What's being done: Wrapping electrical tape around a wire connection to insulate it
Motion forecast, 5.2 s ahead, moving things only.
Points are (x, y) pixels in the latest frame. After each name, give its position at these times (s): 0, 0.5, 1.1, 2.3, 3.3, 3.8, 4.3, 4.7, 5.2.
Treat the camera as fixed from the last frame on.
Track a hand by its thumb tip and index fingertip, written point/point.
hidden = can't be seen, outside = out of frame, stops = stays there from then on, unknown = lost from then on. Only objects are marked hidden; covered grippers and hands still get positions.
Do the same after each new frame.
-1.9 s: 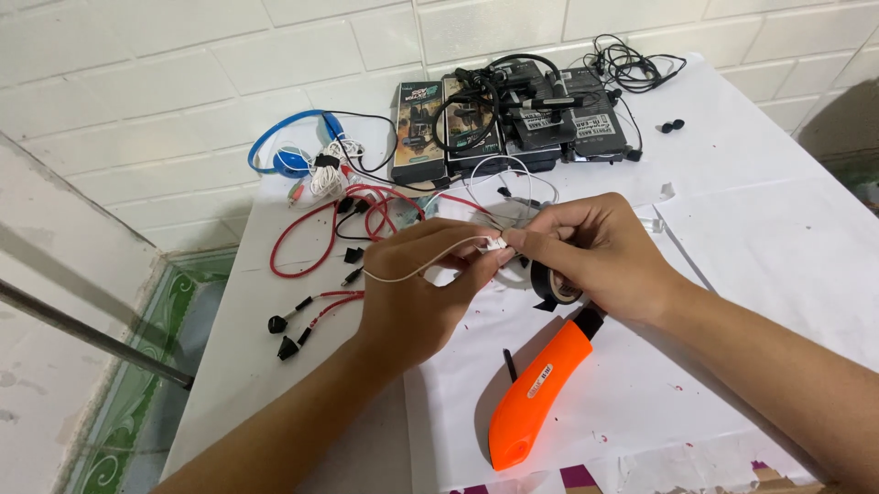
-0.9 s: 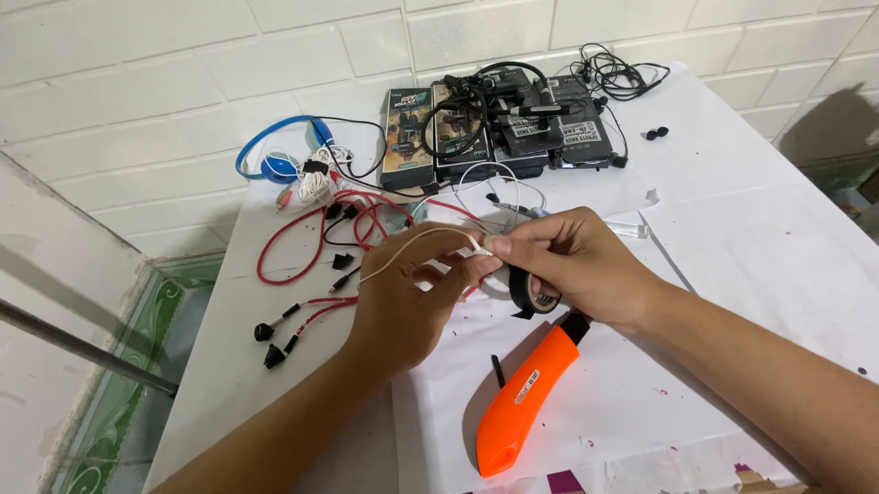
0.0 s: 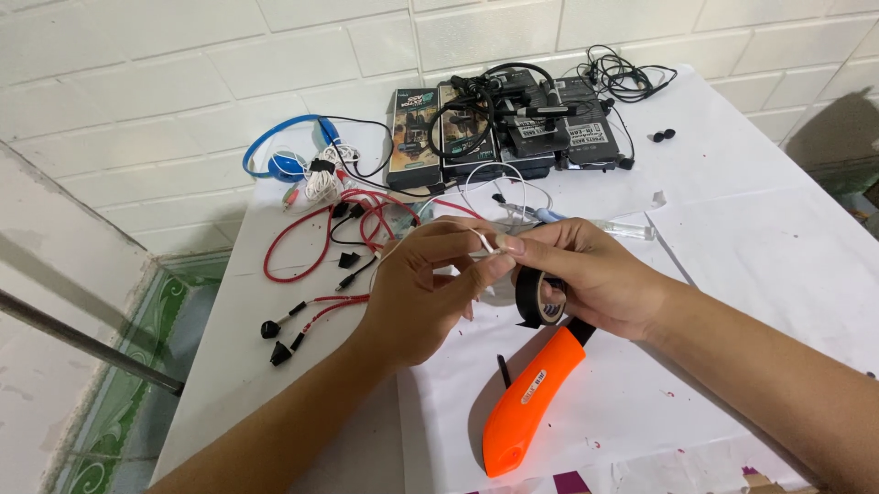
roll of black electrical tape: (541, 296) (552, 267) (545, 266) (518, 283) (520, 278) (524, 281) (523, 286) (515, 285) (505, 274)
thin white cable: (486, 243) (511, 216) (510, 217) (499, 231) (497, 232) (495, 230) (488, 235) stops
left hand: (506, 261)/(504, 260) (518, 270)/(497, 231) (533, 295)/(526, 283) (484, 242)/(489, 249) (493, 244)/(489, 249) (496, 246)/(490, 228) (498, 250)/(493, 274) (492, 250)/(486, 273) (483, 236)/(500, 243)
right hand: (511, 245)/(499, 272) (525, 208)/(508, 242) (518, 205)/(539, 255) (518, 225)/(488, 246) (517, 230)/(494, 258) (518, 233)/(497, 255) (511, 238)/(497, 266) (506, 237)/(487, 265) (502, 250)/(482, 258)

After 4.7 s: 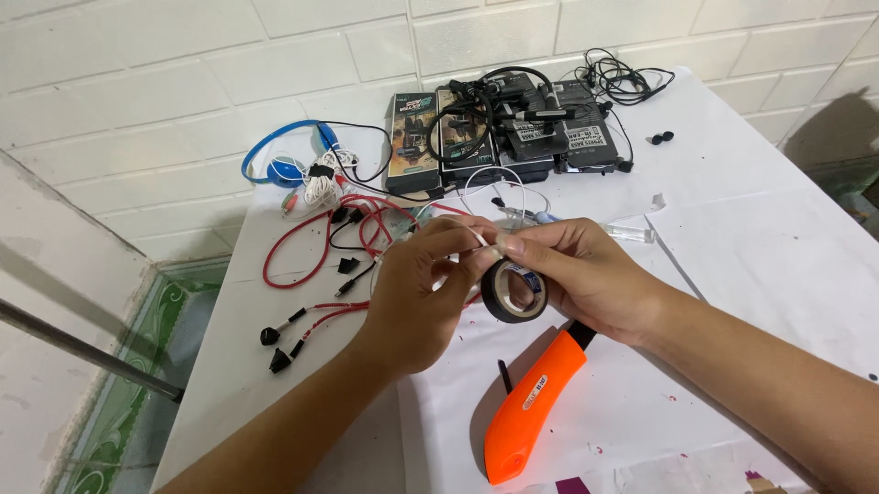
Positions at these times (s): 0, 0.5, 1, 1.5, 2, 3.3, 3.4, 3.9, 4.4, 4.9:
roll of black electrical tape: (515, 290) (505, 279) (504, 272) (503, 267) (513, 260) (532, 242) (532, 241) (530, 245) (531, 242) (526, 249)
thin white cable: (482, 240) (482, 238) (474, 236) (469, 233) (475, 236) (499, 256) (499, 257) (498, 249) (489, 237) (494, 233)
left hand: (491, 254)/(486, 278) (482, 241)/(499, 248) (464, 241)/(484, 253) (465, 236)/(478, 247) (470, 243)/(482, 242) (496, 262)/(494, 256) (496, 263)/(496, 256) (492, 258)/(481, 251) (500, 251)/(481, 252) (498, 255)/(487, 244)
right hand: (505, 242)/(486, 269) (501, 254)/(481, 263) (505, 248)/(486, 258) (505, 241)/(486, 253) (514, 231)/(503, 237) (512, 226)/(496, 224) (514, 226)/(504, 214) (516, 230)/(511, 224) (509, 230)/(499, 223) (516, 220)/(497, 223)

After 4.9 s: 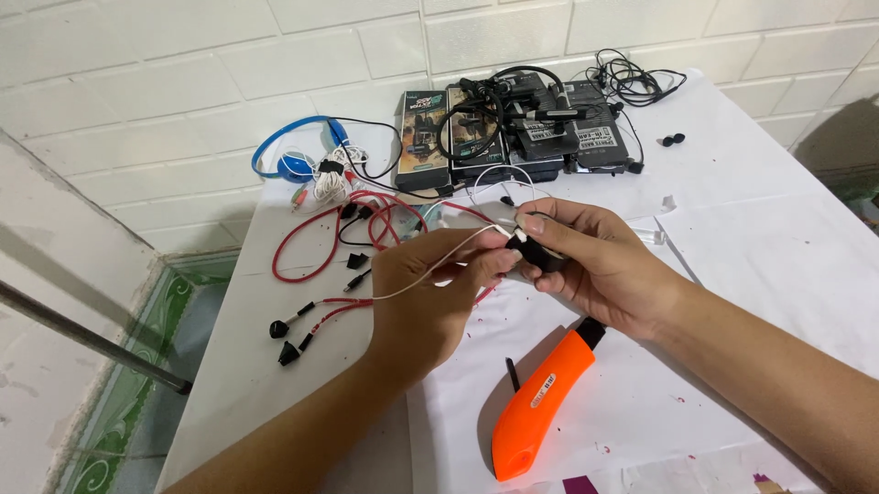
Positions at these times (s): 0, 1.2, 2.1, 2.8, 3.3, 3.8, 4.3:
roll of black electrical tape: (537, 248) (548, 265) (545, 247) (539, 257) (527, 239) (533, 245) (538, 243)
thin white cable: (505, 232) (507, 247) (484, 236) (496, 248) (485, 235) (493, 244) (494, 244)
left hand: (510, 254)/(498, 242) (518, 262)/(517, 254) (487, 236)/(493, 240) (502, 249)/(503, 242) (484, 236)/(498, 237) (493, 246)/(504, 247) (493, 246)/(505, 245)
right hand: (528, 219)/(509, 222) (527, 237)/(519, 241) (534, 216)/(516, 226) (525, 225)/(511, 232) (514, 268)/(486, 226) (508, 263)/(496, 241) (509, 252)/(494, 242)

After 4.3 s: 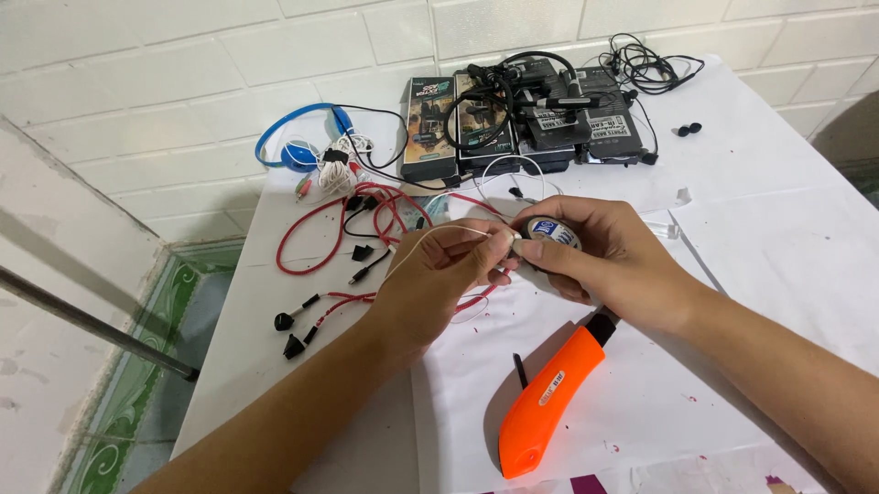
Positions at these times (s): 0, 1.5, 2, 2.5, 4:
roll of black electrical tape: (551, 237) (551, 251) (548, 248) (550, 250) (535, 248)
thin white cable: (505, 237) (503, 238) (504, 239) (497, 252) (493, 251)
left hand: (504, 240)/(516, 239) (506, 238)/(516, 245) (503, 236)/(512, 256) (512, 253)/(513, 254) (515, 260)/(471, 291)
right hand: (521, 247)/(505, 236) (517, 250)/(539, 211) (514, 252)/(527, 231) (507, 275)/(522, 239) (548, 227)/(523, 225)

